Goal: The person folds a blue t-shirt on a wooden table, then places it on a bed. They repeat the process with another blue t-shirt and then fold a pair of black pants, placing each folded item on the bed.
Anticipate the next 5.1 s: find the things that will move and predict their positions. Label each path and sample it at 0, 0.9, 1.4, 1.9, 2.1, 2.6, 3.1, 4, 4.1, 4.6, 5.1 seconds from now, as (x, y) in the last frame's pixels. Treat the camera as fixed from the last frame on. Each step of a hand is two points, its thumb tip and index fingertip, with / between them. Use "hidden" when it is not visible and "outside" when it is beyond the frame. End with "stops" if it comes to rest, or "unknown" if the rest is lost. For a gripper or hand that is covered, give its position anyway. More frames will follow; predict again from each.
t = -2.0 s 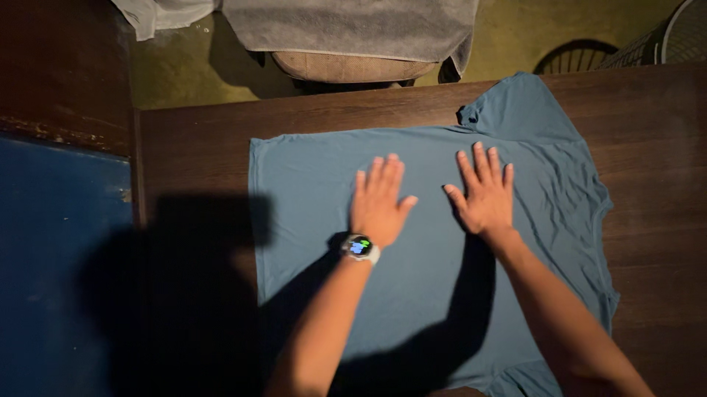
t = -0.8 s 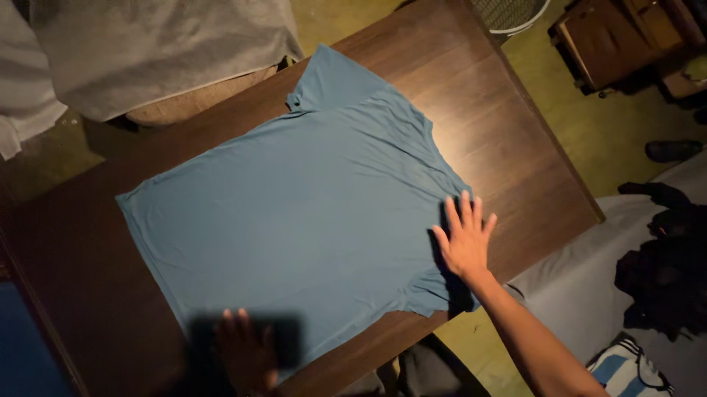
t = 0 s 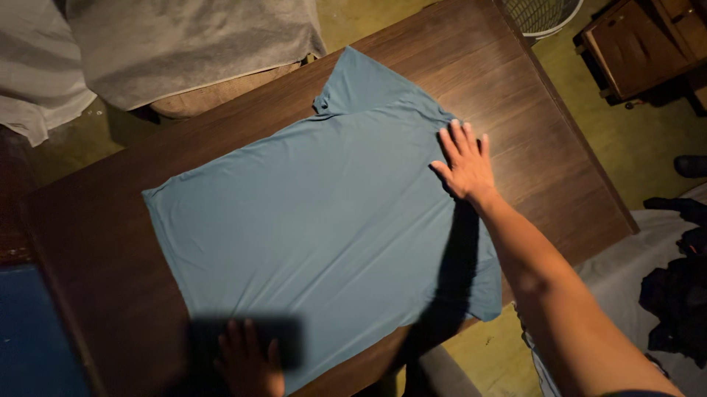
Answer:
blue t-shirt: (331, 226) (347, 236) (345, 237) (335, 219) (328, 211) (325, 214) (327, 210) (332, 230) (334, 235) (332, 242) (332, 242)
left hand: (274, 342)/(245, 322) (239, 384)/(240, 382) (236, 394)/(231, 391) (211, 325)/(206, 319) (211, 304)/(212, 301) (194, 301)/(198, 296) (227, 314)/(200, 313) (220, 356)/(208, 349) (216, 358)/(202, 351) (407, 264)/(404, 248) (405, 272)/(414, 253)
right hand: (431, 163)/(444, 130) (504, 289)/(508, 297) (491, 315)/(486, 315) (494, 225)/(496, 233) (478, 203)/(471, 206) (487, 175)/(477, 180) (470, 220)/(493, 206) (498, 242)/(507, 239) (500, 248)/(512, 244) (430, 263)/(442, 232) (419, 261)/(422, 232)

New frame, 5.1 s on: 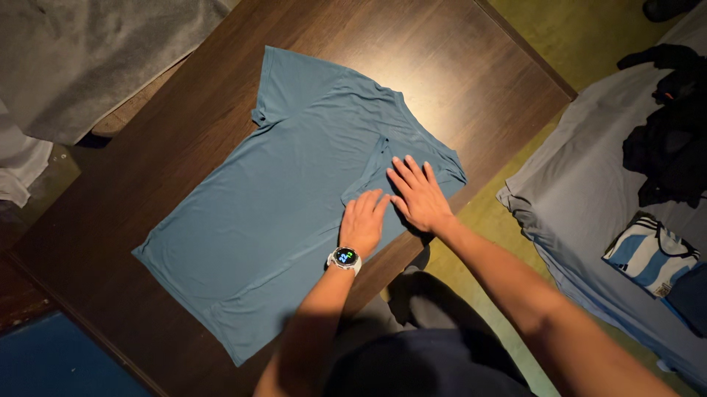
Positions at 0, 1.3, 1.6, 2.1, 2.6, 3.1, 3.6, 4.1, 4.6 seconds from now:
blue t-shirt: (298, 204) (303, 184) (294, 197) (319, 181) (331, 175) (334, 180) (336, 186) (324, 191) (319, 189)
left hand: (381, 212)/(385, 192) (362, 184)/(356, 169) (397, 198)/(395, 171) (282, 299)/(250, 313) (269, 318)/(258, 328) (261, 330)/(258, 331) (268, 342)/(260, 346) (250, 305)/(240, 301) (239, 300)/(232, 303)
right hand: (394, 199)/(391, 170) (407, 115)/(409, 102) (420, 193)/(433, 166) (457, 170)/(472, 167) (477, 156)/(491, 143) (484, 156)/(492, 151) (493, 160)/(498, 156) (403, 159)/(384, 139) (391, 144)/(389, 137)

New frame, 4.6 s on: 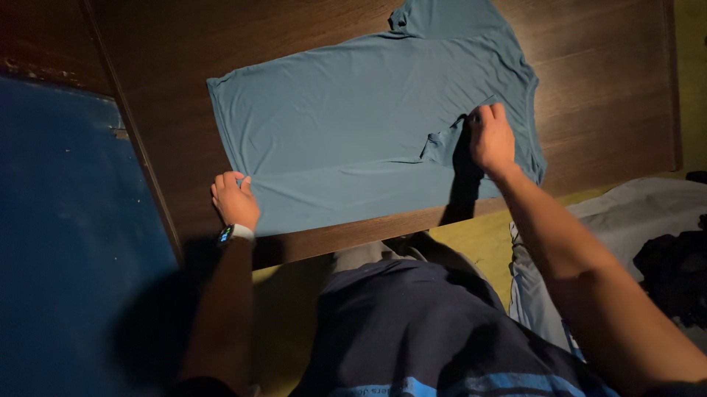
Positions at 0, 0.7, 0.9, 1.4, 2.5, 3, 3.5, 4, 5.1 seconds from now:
blue t-shirt: (379, 124) (383, 148) (383, 148) (387, 153) (380, 175) (380, 172) (381, 170) (377, 159) (375, 161)
left hand: (249, 177)/(242, 176) (292, 227)/(268, 203) (271, 204)/(244, 185) (225, 102)/(210, 81) (231, 150)/(227, 147) (236, 155)/(235, 148) (236, 131)/(228, 131) (223, 123)/(206, 126) (427, 130)/(431, 130)
right hand: (472, 123)/(474, 116) (451, 214)/(482, 176) (464, 183)/(501, 151) (464, 7)/outside (497, 175)/(501, 173) (493, 180)/(498, 174) (522, 86)/(544, 77) (531, 91)/(556, 91) (472, 165)/(477, 163)

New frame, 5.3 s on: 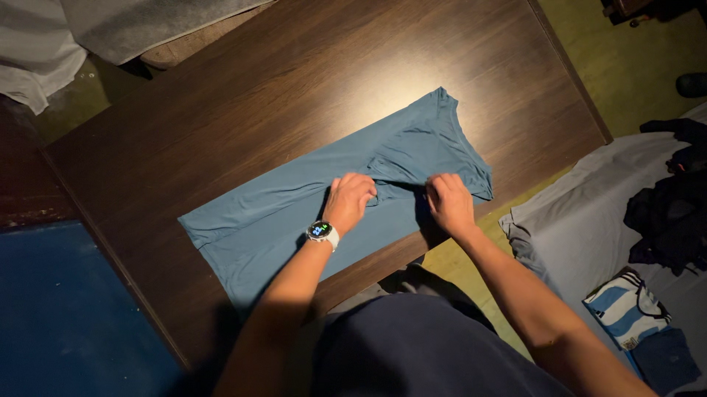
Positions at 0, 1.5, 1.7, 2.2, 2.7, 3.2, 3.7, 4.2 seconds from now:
left hand: (370, 193)/(370, 192) (392, 209)/(397, 196) (406, 227)/(412, 193) (375, 200)/(364, 186) (367, 192)/(357, 183) (396, 211)/(392, 189) (397, 254)/(385, 219) (301, 392)/(282, 387)
right hand: (428, 190)/(430, 184) (440, 119)/(453, 107) (434, 123)/(440, 105) (438, 179)/(454, 179) (443, 183)/(450, 184) (425, 198)/(432, 172) (425, 211)/(436, 174) (398, 284)/(393, 256)

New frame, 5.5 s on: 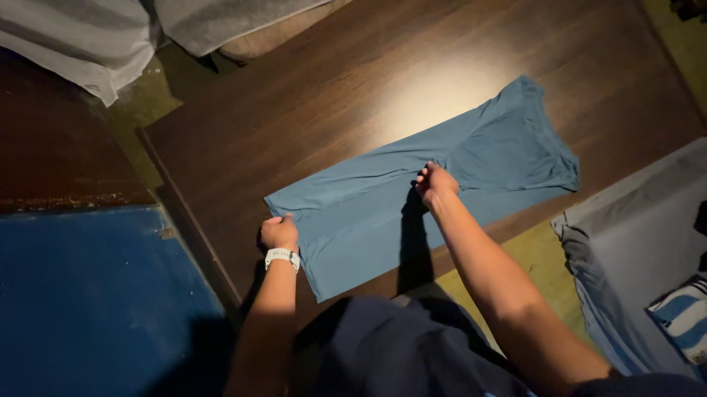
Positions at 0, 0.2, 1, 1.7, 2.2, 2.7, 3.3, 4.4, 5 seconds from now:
blue t-shirt: (420, 193) (421, 188) (413, 184) (419, 185) (419, 185) (450, 174) (444, 192) (417, 228) (408, 225)
left hand: (290, 214)/(280, 220) (279, 212)/(277, 215) (279, 215)/(267, 207) (308, 215)/(285, 190) (296, 211)/(279, 191) (310, 219)/(301, 216) (307, 227)/(297, 216) (263, 285)/(267, 263) (267, 256)/(270, 253)
right hand: (430, 162)/(427, 167) (434, 164)/(432, 167) (402, 170)/(408, 146) (392, 188)/(403, 153) (377, 243)/(402, 222) (361, 267)/(374, 277) (363, 299)/(365, 303) (332, 352)/(336, 339) (331, 348)/(327, 340)

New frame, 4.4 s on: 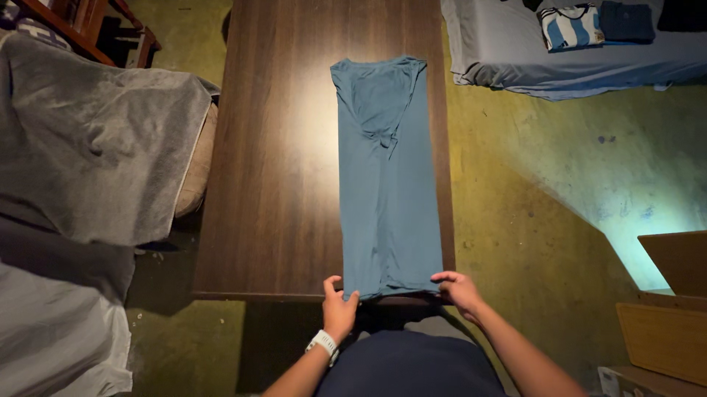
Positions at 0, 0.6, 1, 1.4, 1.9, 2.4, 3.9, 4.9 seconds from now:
blue t-shirt: (387, 171) (374, 172) (389, 149) (396, 151) (390, 147) (389, 175) (358, 266) (363, 209)
left hand: (355, 294)/(343, 283) (334, 272)/(334, 271) (342, 167)/(333, 160) (355, 164)/(346, 158) (352, 195)/(336, 197) (354, 243)/(346, 249) (307, 290)/(307, 285) (320, 184)/(318, 174)
right hand: (440, 287)/(433, 278) (426, 275)/(420, 276) (445, 162)/(448, 159) (432, 170)/(444, 157) (429, 211)/(447, 211) (441, 242)/(445, 246) (429, 279)/(428, 272) (403, 190)/(407, 181)

